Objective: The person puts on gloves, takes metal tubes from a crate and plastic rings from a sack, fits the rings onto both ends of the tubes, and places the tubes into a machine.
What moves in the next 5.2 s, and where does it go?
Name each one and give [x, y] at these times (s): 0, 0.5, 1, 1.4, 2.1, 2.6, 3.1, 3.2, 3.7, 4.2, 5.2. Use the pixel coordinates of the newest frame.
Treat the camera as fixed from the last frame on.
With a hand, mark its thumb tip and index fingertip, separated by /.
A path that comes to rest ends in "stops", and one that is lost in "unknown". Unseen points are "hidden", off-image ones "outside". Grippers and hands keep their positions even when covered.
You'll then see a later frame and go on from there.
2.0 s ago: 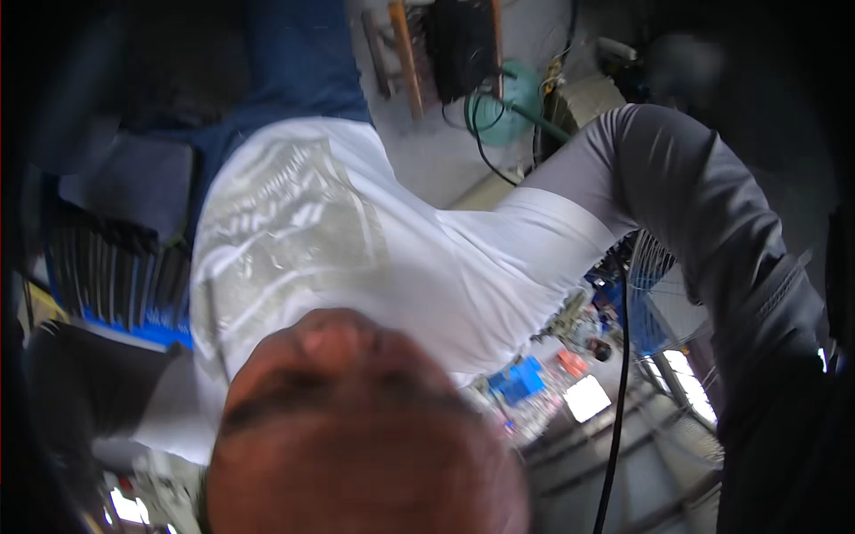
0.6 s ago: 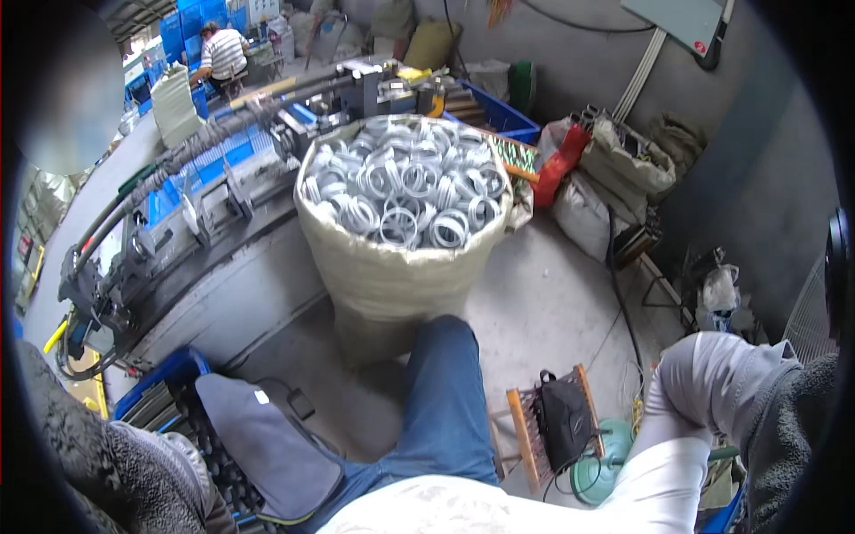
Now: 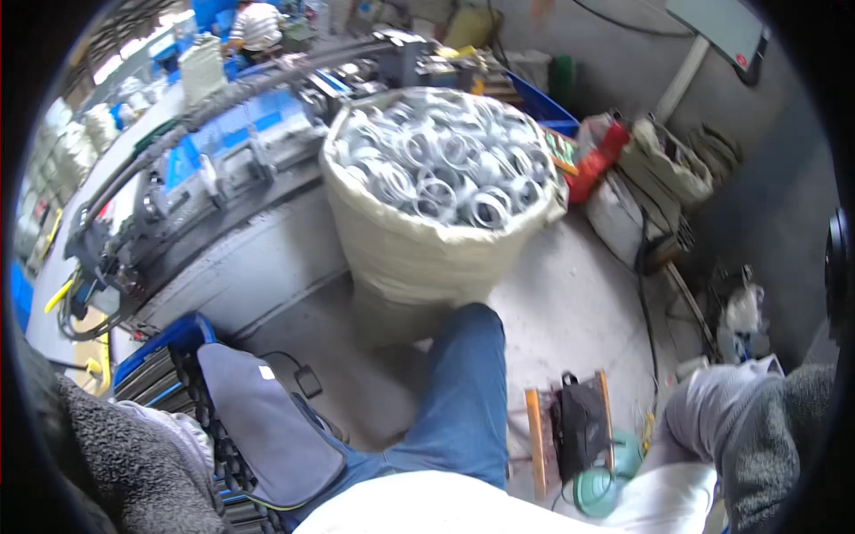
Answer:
black zip bag: [578, 425] [578, 425] [578, 425] [578, 425] [578, 425] [574, 418] [573, 422] [576, 423] [575, 423] [570, 423] [560, 415]
black cable: [564, 499] [564, 499] [564, 499] [564, 499] [579, 505] [559, 514] [567, 509] [569, 510] [559, 515] [545, 521] [541, 511]

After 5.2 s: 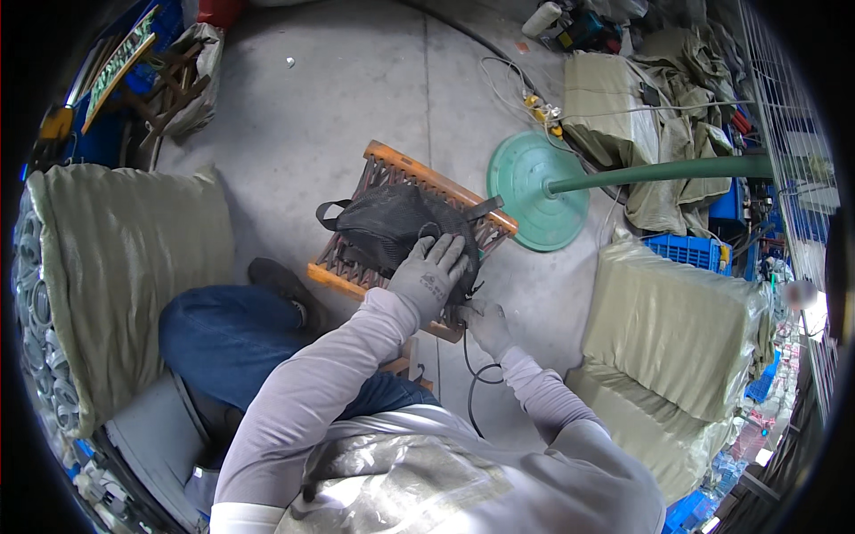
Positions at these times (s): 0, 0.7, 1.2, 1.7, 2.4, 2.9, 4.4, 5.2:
black zip bag: [407, 238] [413, 245] [421, 254] [421, 254] [421, 254] [439, 232] hidden hidden
black cable: [476, 376] [490, 346] [490, 346] [490, 346] [490, 346] [490, 346] hidden hidden
left hand: [449, 311]/[465, 252] [254, 428]/[230, 399] [211, 508]/[193, 493] outside outside/[197, 524] [187, 520]/[176, 510] [243, 533]/outside [300, 533]/outside
right hand: [461, 311]/[460, 309] [406, 230]/[418, 181] [312, 231]/[306, 191] [249, 297]/[243, 287] [445, 152]/[462, 133] [506, 223]/[502, 209] [62, 356]/[54, 365] [177, 488]/[164, 477]

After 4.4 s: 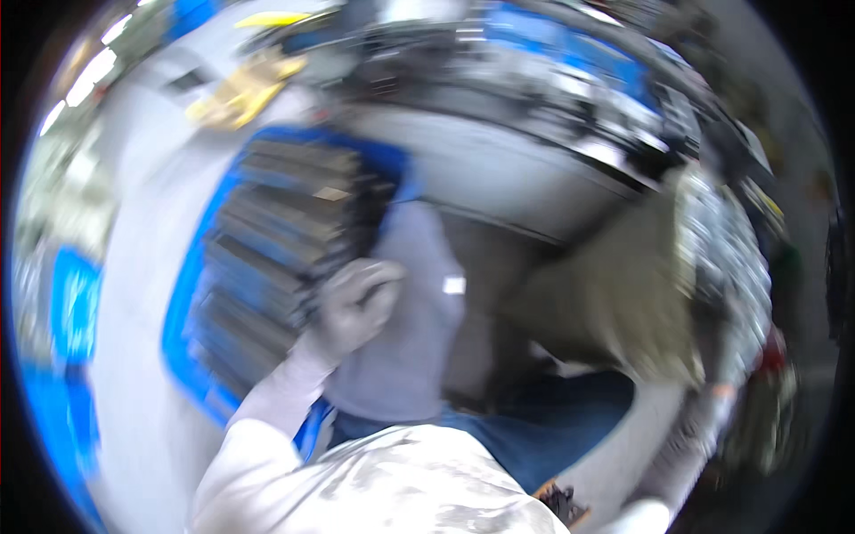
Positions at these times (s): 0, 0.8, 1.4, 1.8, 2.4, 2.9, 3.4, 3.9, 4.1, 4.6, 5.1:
shiny metal tube: hidden [258, 245] [445, 288] [460, 302] [466, 303] [424, 171] [490, 291] [490, 300] [487, 305] [475, 299] [523, 223]
white plastic ring: hidden [534, 288] [561, 325] [554, 321] [542, 317] [468, 261] [349, 278] [348, 278] [349, 277] [342, 274] [406, 149]
white plastic ring: hidden hidden hidden hidden hidden hidden [695, 304] [587, 308] [585, 327] [575, 321] [610, 289]
left hand: [385, 287]/[393, 274] [269, 259]/[279, 232] [434, 311]/[468, 267] [469, 332]/[485, 282] [487, 350]/[504, 312] [446, 198]/[442, 135] [464, 307]/[480, 272] [465, 318]/[483, 277] [463, 324]/[483, 283] [463, 322]/[478, 288] [491, 233]/[523, 212]
right hand: [709, 306]/[713, 280] [544, 304]/[545, 266] [578, 316]/[550, 291] [569, 301]/[540, 293] [547, 299]/[543, 291] [694, 313]/[726, 302] [687, 307]/[712, 291] [596, 308]/[588, 296] [578, 314]/[575, 294] [582, 298]/[571, 294] [611, 271]/[595, 259]

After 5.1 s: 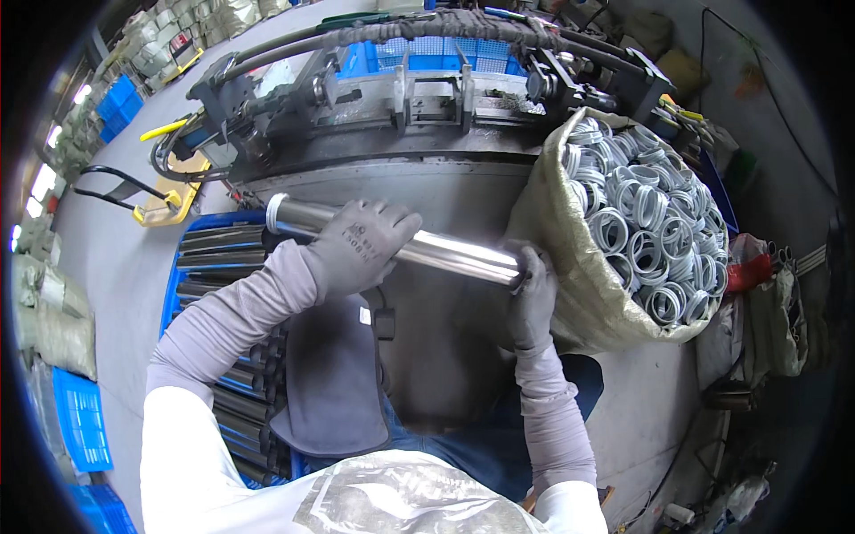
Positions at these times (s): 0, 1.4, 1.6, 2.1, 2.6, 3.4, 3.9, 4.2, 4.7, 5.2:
shiny metal tube: [394, 242] [422, 61] [425, 76] stops
shiny metal tube: hidden hidden hidden hidden hidden [221, 299] [334, 318] [335, 317] [339, 315] [343, 317]
white plastic ring: [277, 214] [313, 77] [323, 89] stops
white plastic ring: [521, 272] [525, 69] [522, 82] [518, 84] stops
white plastic ring: hidden hidden hidden hidden hidden hidden hidden [607, 227] [557, 288] [469, 297]
left hand: [378, 260]/[399, 230] [411, 72]/[420, 48] [416, 85]/[426, 64] [355, 258]/[353, 221] [288, 321]/[283, 304] [226, 321]/[216, 294] [364, 329]/[362, 293] [364, 329]/[364, 292] [367, 330]/[367, 291] [375, 334]/[374, 294]
right hand: [518, 254]/[501, 247] [477, 282]/[478, 269] [474, 288]/[477, 276] [494, 271]/[486, 274] [489, 301]/[482, 289] [625, 258]/[628, 218] [600, 245]/[598, 206] [602, 256]/[612, 204] [582, 278]/[560, 247] [479, 286]/[470, 268]

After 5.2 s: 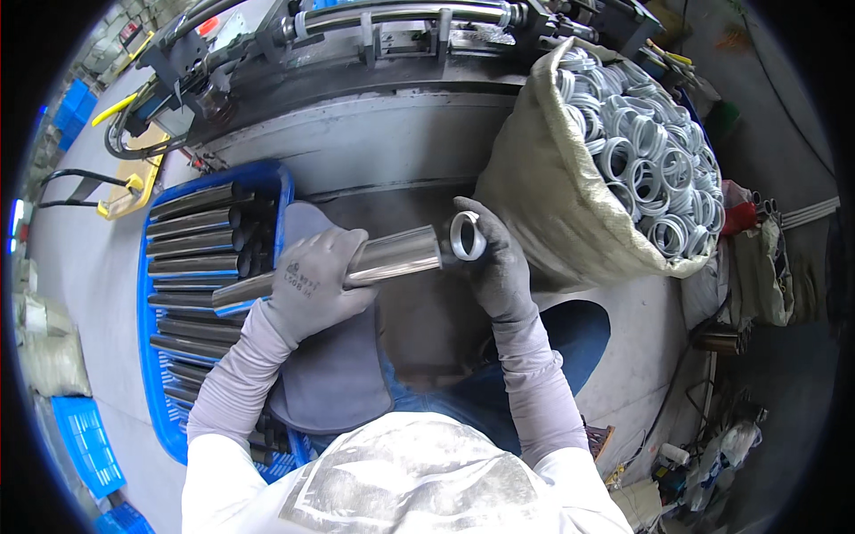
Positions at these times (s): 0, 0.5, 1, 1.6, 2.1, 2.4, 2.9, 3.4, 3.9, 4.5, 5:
shiny metal tube: [330, 270] [331, 272] [338, 275] [333, 268] [211, 159] [356, 263] [350, 262] [363, 270] [355, 270] [376, 30] [396, 16]
white plastic ring: [466, 236] [458, 243] [459, 260] [449, 257] [348, 252] [236, 307] [232, 307] [234, 299] [233, 295] [228, 76] [288, 31]
white plastic ring: hidden hidden hidden hidden hidden hidden [639, 161] [485, 247] [475, 250] [529, 25] [504, 19]
left hand: [367, 285]/[363, 240] [373, 288]/[368, 246] [376, 294]/[377, 244] [400, 295]/[400, 249] [244, 174]/[233, 122] [366, 278]/[363, 239] [365, 282]/[364, 240] [373, 291]/[373, 246] [378, 288]/[370, 252] [383, 47]/[397, 10] [395, 23]/outside
right hand: [478, 224]/[465, 206] [486, 242]/[471, 214] [464, 248]/[449, 226] [445, 238]/[442, 228] [589, 173]/[623, 132] [596, 168]/[608, 126] [619, 179]/[630, 174] [501, 223]/[465, 216] [478, 225]/[463, 215] [485, 235]/[483, 214] [474, 268]/[480, 238]

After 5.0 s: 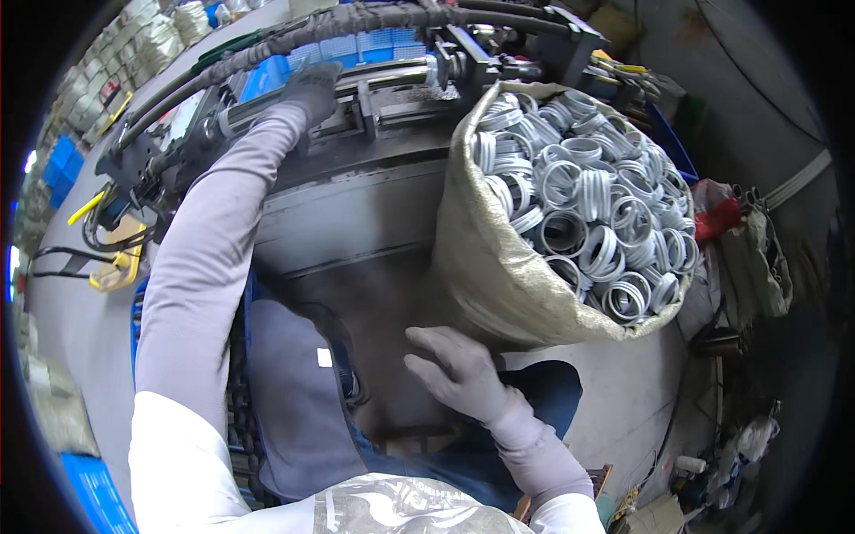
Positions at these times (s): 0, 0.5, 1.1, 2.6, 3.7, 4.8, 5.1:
shiny metal tube: hidden hidden [173, 356] [246, 304] [327, 356] stops
white plastic ring: hidden hidden [435, 322] [408, 337] [215, 396] stops
white plastic ring: hidden hidden hidden hidden [463, 317] [432, 328] [440, 336]
left hand: [325, 97]/[332, 65] [191, 289]/[179, 264] [189, 355]/[184, 331] [210, 323]/[196, 276] [329, 380]/[319, 332] [318, 382]/[312, 339] [322, 383]/[316, 341]
right hand: [418, 360]/[420, 330] [635, 203]/[628, 159] [466, 315]/[435, 268] [441, 320]/[456, 277] [483, 297]/[449, 287] [559, 287]/[594, 243] [599, 258]/[608, 218]

